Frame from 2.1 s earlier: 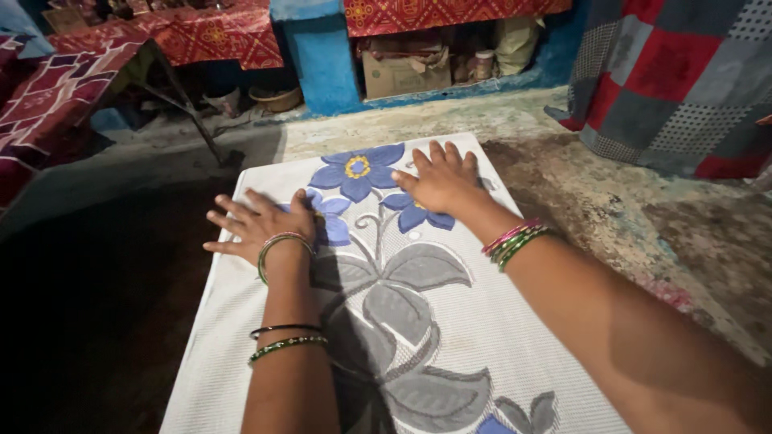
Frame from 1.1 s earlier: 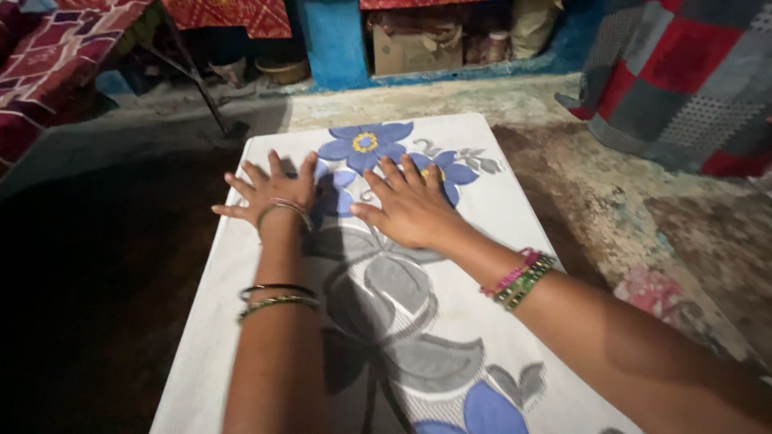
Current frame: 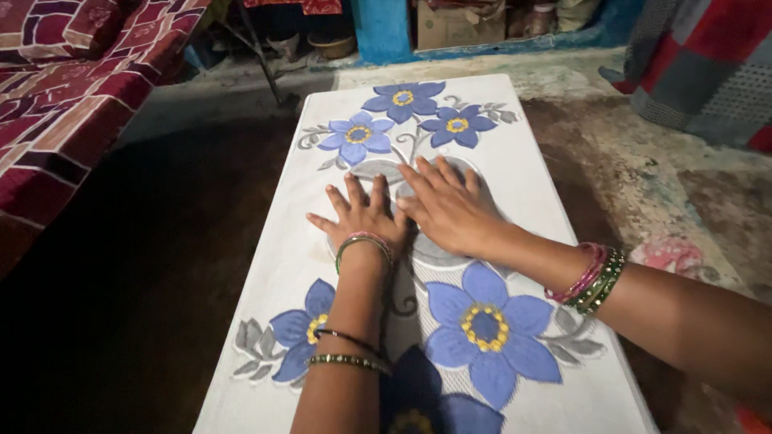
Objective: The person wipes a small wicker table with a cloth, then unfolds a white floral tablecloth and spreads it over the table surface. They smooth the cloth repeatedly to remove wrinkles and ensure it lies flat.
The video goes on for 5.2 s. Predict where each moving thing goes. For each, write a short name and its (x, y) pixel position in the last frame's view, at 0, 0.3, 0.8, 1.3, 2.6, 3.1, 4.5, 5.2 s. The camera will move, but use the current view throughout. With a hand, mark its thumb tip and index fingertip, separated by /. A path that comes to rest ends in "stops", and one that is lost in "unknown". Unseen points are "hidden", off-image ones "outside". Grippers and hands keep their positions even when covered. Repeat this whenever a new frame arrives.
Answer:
white tablecloth with blue flowers: (408, 217) (408, 223) (383, 229) (382, 226) (388, 231) (386, 229) (376, 221) (374, 217)
left hand: (407, 204)/(378, 175) (415, 205)/(377, 178) (318, 292)/(286, 253) (305, 281)/(276, 245) (590, 281)/(572, 233) (581, 277)/(557, 223) (573, 272)/(546, 220) (569, 273)/(544, 220)
right hand: (405, 205)/(406, 165) (423, 226)/(428, 187) (409, 215)/(417, 176) (421, 248)/(428, 208) (558, 244)/(543, 243) (561, 245)/(538, 243) (558, 213)/(557, 212) (541, 235)/(532, 240)

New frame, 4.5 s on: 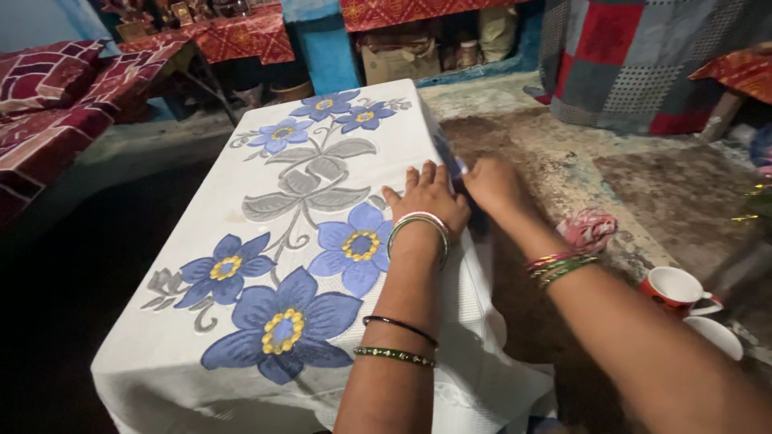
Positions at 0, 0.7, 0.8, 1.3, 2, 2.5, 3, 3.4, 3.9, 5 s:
white tablecloth with blue flowers: (310, 190) (309, 188) (306, 190) (292, 208) (283, 195) (292, 186) (302, 183) (302, 184) (293, 184) (273, 199)
left hand: (459, 198)/(439, 164) (457, 200)/(436, 164) (456, 199)/(437, 164) (426, 188)/(403, 159) (129, 289)/(127, 289) (141, 295)/(149, 299) (168, 303)/(165, 307) (171, 319)/(175, 317) (115, 334)/(115, 334) (134, 284)/(113, 274)
right hand: (470, 173)/(472, 175) (466, 199)/(459, 204) (465, 198)/(460, 204) (434, 183)/(436, 171) (155, 312)/(171, 282) (161, 297)/(180, 269) (162, 293)/(182, 266) (160, 295)/(183, 268) (156, 296)/(180, 269) (156, 287)/(176, 270)

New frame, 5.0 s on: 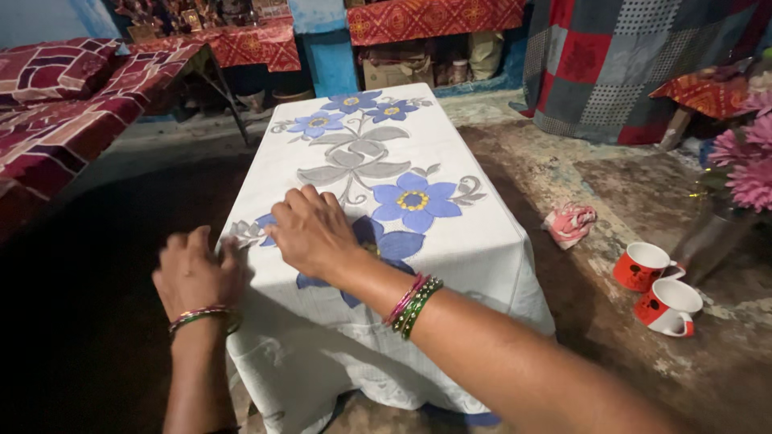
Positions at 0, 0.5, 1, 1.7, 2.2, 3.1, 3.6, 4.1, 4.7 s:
left hand: (234, 240)/(212, 233) (275, 244)/(271, 237) (330, 241)/(316, 223) (297, 222)/(277, 202) (324, 225)/(300, 206) (323, 220)/(298, 207) (344, 207)/(320, 192) (313, 203)/(284, 194) (447, 173)/(415, 169)
right hand: (268, 235)/(280, 224) (346, 250)/(348, 234) (386, 231)/(391, 200) (407, 195)/(419, 166) (424, 171)/(450, 151) (395, 191)/(401, 167) (394, 198)/(398, 173) (397, 200)/(401, 177) (458, 170)/(443, 152)

